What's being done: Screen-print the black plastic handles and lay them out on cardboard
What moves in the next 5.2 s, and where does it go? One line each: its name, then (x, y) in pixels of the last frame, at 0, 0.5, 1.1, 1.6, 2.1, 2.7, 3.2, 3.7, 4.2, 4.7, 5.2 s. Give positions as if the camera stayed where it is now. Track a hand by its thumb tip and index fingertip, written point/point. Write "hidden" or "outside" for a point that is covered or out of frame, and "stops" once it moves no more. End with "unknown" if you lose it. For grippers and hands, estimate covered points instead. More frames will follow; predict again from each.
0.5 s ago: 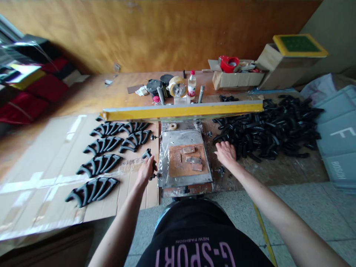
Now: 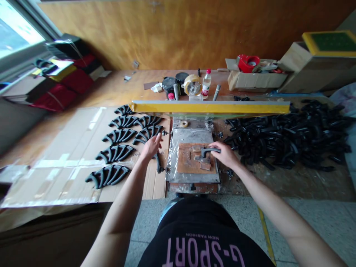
screen-printing frame with yellow edge: (210, 109) (197, 154) (192, 155) (194, 155) (209, 107) (207, 109) (207, 109) (198, 152) (194, 153) (194, 154) (207, 130)
small ink-covered squeegee: (194, 123) (194, 123) (197, 157) (194, 143) hidden hidden hidden (196, 123) (193, 152) (194, 159) (193, 112)
black plastic handle: (209, 151) hidden hidden hidden (197, 154) (149, 158) (150, 162) stops
black plastic handle: hidden hidden hidden hidden hidden (226, 135) (206, 144) hidden hidden hidden (194, 154)
left hand: (162, 135)/(163, 141) (164, 148)/(170, 148) (173, 160)/(171, 154) (173, 158)/(170, 152) (150, 115)/(163, 114) (153, 158)/(156, 166) (159, 141)/(161, 149) (165, 144)/(170, 143) (174, 157)/(170, 151) (174, 156)/(171, 151) (152, 121)/(165, 122)
right hand: (214, 151)/(209, 146) (219, 145)/(213, 142) (199, 158)/(198, 160) (193, 148)/(189, 141) (206, 144)/(211, 145) (223, 137)/(226, 136) (211, 147)/(207, 142) (220, 139)/(217, 141) (199, 152)/(195, 153) (197, 160)/(192, 158) (216, 126)/(218, 126)

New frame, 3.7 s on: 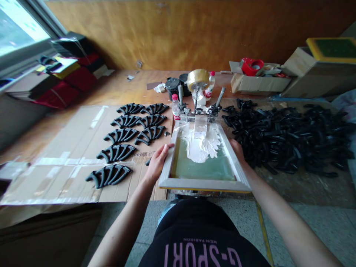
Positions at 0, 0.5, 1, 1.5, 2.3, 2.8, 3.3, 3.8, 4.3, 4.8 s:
screen-printing frame with yellow edge: (202, 154) (197, 156) (198, 156) (211, 132) (220, 112) (220, 112) (202, 155) (198, 155) (198, 155) (217, 123)
small ink-covered squeegee: (200, 125) (197, 154) (199, 162) (199, 114) (199, 114) (199, 114) (199, 114) (198, 158) (199, 155) (199, 113)
black plastic handle: hidden hidden hidden (199, 157) (142, 169) (146, 169) (146, 169) (146, 169) (146, 169) hidden
black plastic handle: hidden hidden hidden hidden (233, 148) (205, 153) hidden hidden hidden (137, 174)
left hand: (169, 146)/(173, 145) (176, 159)/(173, 152) (176, 158)/(173, 152) (157, 122)/(170, 123) (150, 166)/(154, 176) (158, 140)/(161, 146) (164, 147)/(172, 146) (174, 158)/(173, 154) (175, 158)/(174, 155) (155, 118)/(168, 118)
right hand: (224, 142)/(220, 143) (202, 155)/(198, 155) (200, 162)/(195, 160) (220, 128)/(221, 129) (229, 143)/(231, 141) (210, 151)/(205, 148) (224, 139)/(221, 135) (205, 157)/(200, 159) (199, 158)/(193, 154) (210, 145)/(215, 146)

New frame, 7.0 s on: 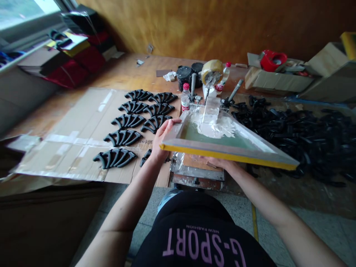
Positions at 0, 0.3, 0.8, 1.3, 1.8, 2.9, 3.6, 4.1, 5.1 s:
screen-printing frame with yellow edge: (217, 136) (227, 124) (231, 124) (209, 148) (203, 148) (241, 100) (225, 103) stops
small ink-covered squeegee: (211, 111) (211, 111) (211, 111) (211, 111) (205, 145) hidden hidden hidden hidden
black plastic handle: hidden (205, 149) (207, 150) hidden hidden (206, 150) (144, 174) hidden hidden
left hand: (171, 122)/(180, 124) (176, 112)/(182, 111) (177, 114)/(181, 111) (177, 139)/(181, 140) (181, 151)/(179, 147) (174, 101)/(180, 101) (149, 168)/(154, 172) unknown
right hand: (198, 157)/(197, 146) (195, 170)/(193, 154) (197, 167)/(193, 164) (235, 130)/(242, 119) (209, 147)/(205, 147) (216, 146)/(220, 146) (164, 159)/(166, 158) (157, 149)/(167, 149) (270, 154)/(274, 155)

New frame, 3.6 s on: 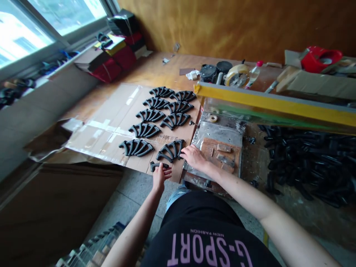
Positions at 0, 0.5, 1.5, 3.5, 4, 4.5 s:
screen-printing frame with yellow edge: (267, 108) (267, 108) (267, 108) (228, 152) stops
black plastic handle: (159, 166) hidden hidden (163, 138) stops
black plastic handle: hidden hidden (300, 174) hidden (218, 153) hidden
right hand: (179, 156)/(182, 155) (174, 145)/(182, 146) (300, 170)/(306, 172) (245, 129)/(248, 118) (211, 165)/(211, 150) (261, 143)/(260, 137)

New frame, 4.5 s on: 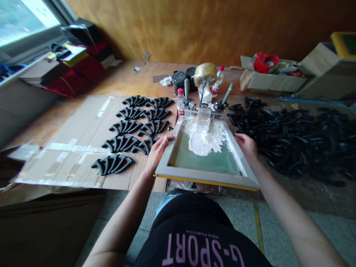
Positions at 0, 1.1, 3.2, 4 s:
small ink-covered squeegee: (203, 120) (199, 133) (204, 120) (200, 158)
left hand: (170, 139)/(174, 139) (177, 152)/(174, 146) (164, 140)/(175, 141) (177, 157)/(176, 154)
right hand: (231, 137)/(230, 132) (199, 139)/(197, 129) (231, 133)/(228, 127) (204, 158)/(198, 157)

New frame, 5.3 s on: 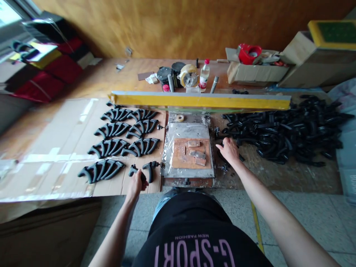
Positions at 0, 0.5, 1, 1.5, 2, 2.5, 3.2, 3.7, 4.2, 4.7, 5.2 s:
screen-printing frame with yellow edge: (199, 102) (199, 102) (193, 147) (189, 148) (189, 148) (203, 122) (210, 99) (210, 99) (196, 140) (190, 148) (189, 148)
small ink-covered squeegee: hidden hidden (192, 118) (189, 153) (187, 154) (181, 109) (181, 109) (181, 109) (181, 109) (182, 146) (185, 156)
black plastic handle: (221, 142) (197, 150) hidden hidden hidden (194, 150) (132, 176) stops
black plastic handle: hidden hidden hidden hidden hidden hidden (221, 148) (195, 150) hidden hidden hidden
right hand: (217, 145)/(221, 143) (200, 148)/(195, 146) (218, 133)/(217, 130) (197, 151)/(193, 152) (191, 153)/(187, 151) (215, 127)/(216, 131) (219, 148)/(215, 148) (201, 149)/(195, 146) (210, 141)/(209, 139) (194, 147)/(191, 148) (192, 156)/(188, 156)

